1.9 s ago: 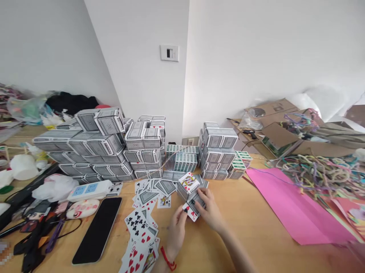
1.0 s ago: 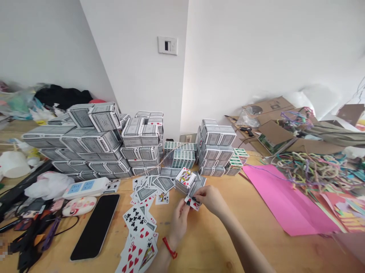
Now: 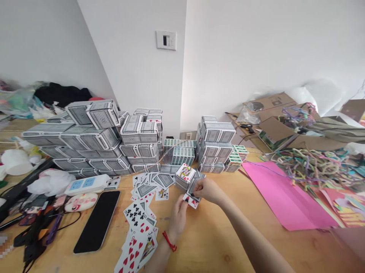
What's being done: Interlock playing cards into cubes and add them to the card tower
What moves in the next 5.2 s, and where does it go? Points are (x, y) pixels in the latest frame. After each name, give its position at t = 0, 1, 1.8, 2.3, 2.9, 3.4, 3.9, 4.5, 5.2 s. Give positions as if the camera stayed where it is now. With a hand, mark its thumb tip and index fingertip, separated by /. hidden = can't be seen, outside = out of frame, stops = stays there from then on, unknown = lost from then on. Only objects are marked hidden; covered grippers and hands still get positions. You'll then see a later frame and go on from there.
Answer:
L-shaped block of playing-card cubes: (189, 184) (188, 183) (189, 182) (190, 183) (187, 188) (188, 186) (191, 189) (186, 196) (183, 198)
left hand: (187, 202)/(192, 201) (189, 196)/(193, 196) (191, 197)/(195, 195) (189, 195)/(192, 198) (181, 202)/(181, 199) (180, 199)/(182, 196) unknown
right hand: (196, 195)/(195, 195) (195, 196)/(192, 191) (202, 199)/(205, 198) (201, 198)/(205, 200) (188, 198)/(188, 206) (191, 199)/(190, 200) (195, 202)/(190, 198) (200, 192)/(195, 190) (202, 201)/(199, 187)

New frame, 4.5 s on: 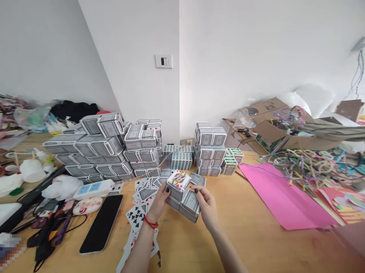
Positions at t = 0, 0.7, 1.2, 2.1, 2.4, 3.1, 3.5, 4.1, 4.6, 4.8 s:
L-shaped block of playing-card cubes: (183, 196) (181, 198) (186, 216) (184, 214) (183, 212) (183, 212) (179, 214) (183, 230) stops
left hand: (169, 187)/(172, 179) (167, 193)/(169, 185) (169, 194)/(179, 203) (183, 203)/(186, 198) (184, 207)/(185, 201) (185, 207)/(185, 202) (183, 207)/(182, 201) (188, 217)/(189, 210) (186, 211)/(188, 203) (184, 209)/(186, 202)
right hand: (196, 191)/(191, 190) (198, 200)/(196, 188) (205, 202)/(201, 190) (193, 209)/(190, 195) (194, 208)/(190, 205) (193, 208)/(190, 209) (192, 214)/(188, 210) (190, 222)/(188, 195) (192, 214)/(187, 196) (191, 212)/(188, 197)

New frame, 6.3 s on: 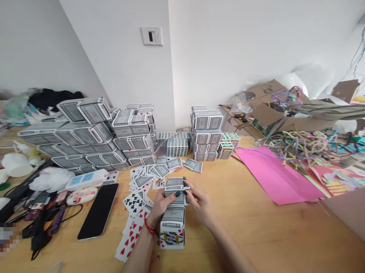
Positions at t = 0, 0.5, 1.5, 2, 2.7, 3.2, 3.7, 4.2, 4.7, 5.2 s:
L-shaped block of playing-card cubes: (174, 212) (174, 213) (173, 214) (174, 215) (172, 215) (170, 218) (168, 221) (169, 219) (171, 216) (175, 214)
left hand: (179, 193)/(181, 189) (180, 193)/(180, 189) (179, 193)/(178, 188) (178, 191)/(179, 188) (177, 188)/(178, 186) (173, 185)/(177, 183) unknown
right hand: (187, 193)/(183, 182) (188, 194)/(185, 181) (189, 194)/(185, 182) (189, 193)/(184, 181) (186, 194)/(183, 181) (185, 196)/(182, 180) (184, 198)/(183, 180) (181, 204)/(182, 180) (183, 203)/(181, 181) (187, 197)/(183, 181)

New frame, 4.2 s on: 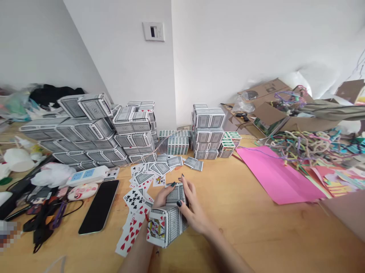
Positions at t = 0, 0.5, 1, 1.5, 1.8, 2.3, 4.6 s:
L-shaped block of playing-card cubes: (169, 216) (171, 213) (175, 212) (177, 208) (180, 195) (177, 197) (191, 187)
left hand: (175, 184)/(179, 183) (176, 184)/(180, 183) (175, 184)/(178, 181) (179, 191)/(181, 182) (182, 192)/(182, 182) (182, 196)/(170, 172) (193, 203)/(178, 178)
right hand: (181, 202)/(183, 178) (183, 201)/(182, 179) (188, 195)/(184, 179) (187, 196)/(186, 175) (189, 193)/(187, 175) (188, 198)/(189, 175) unknown

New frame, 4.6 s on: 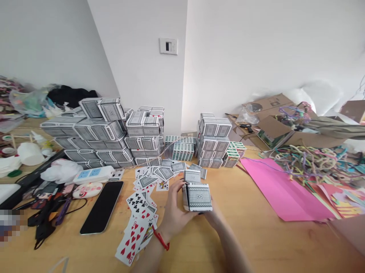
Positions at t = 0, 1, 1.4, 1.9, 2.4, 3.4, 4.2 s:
L-shaped block of playing-card cubes: (196, 193) (196, 193) (194, 196) (189, 194) (185, 198) (189, 210) (188, 206)
left hand: (197, 210)/(184, 183) (191, 207)/(185, 182) (192, 208)/(185, 183) (186, 210)/(183, 182) (175, 196)/(181, 183) (177, 211)/(190, 197) (176, 210)/(185, 193)

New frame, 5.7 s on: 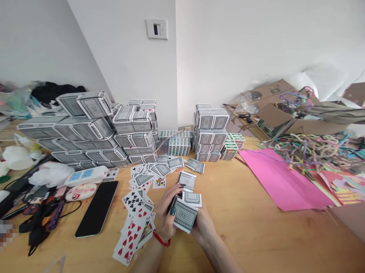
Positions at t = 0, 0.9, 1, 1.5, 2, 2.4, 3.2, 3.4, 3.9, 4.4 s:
right hand: (183, 202)/(183, 196) (186, 198)/(183, 196) (185, 199)/(183, 194) (186, 204)/(185, 200) (186, 210)/(180, 212) (187, 208)/(181, 209) (185, 212)/(179, 210) (184, 214)/(178, 211) (188, 212)/(183, 212) (186, 208)/(182, 208)

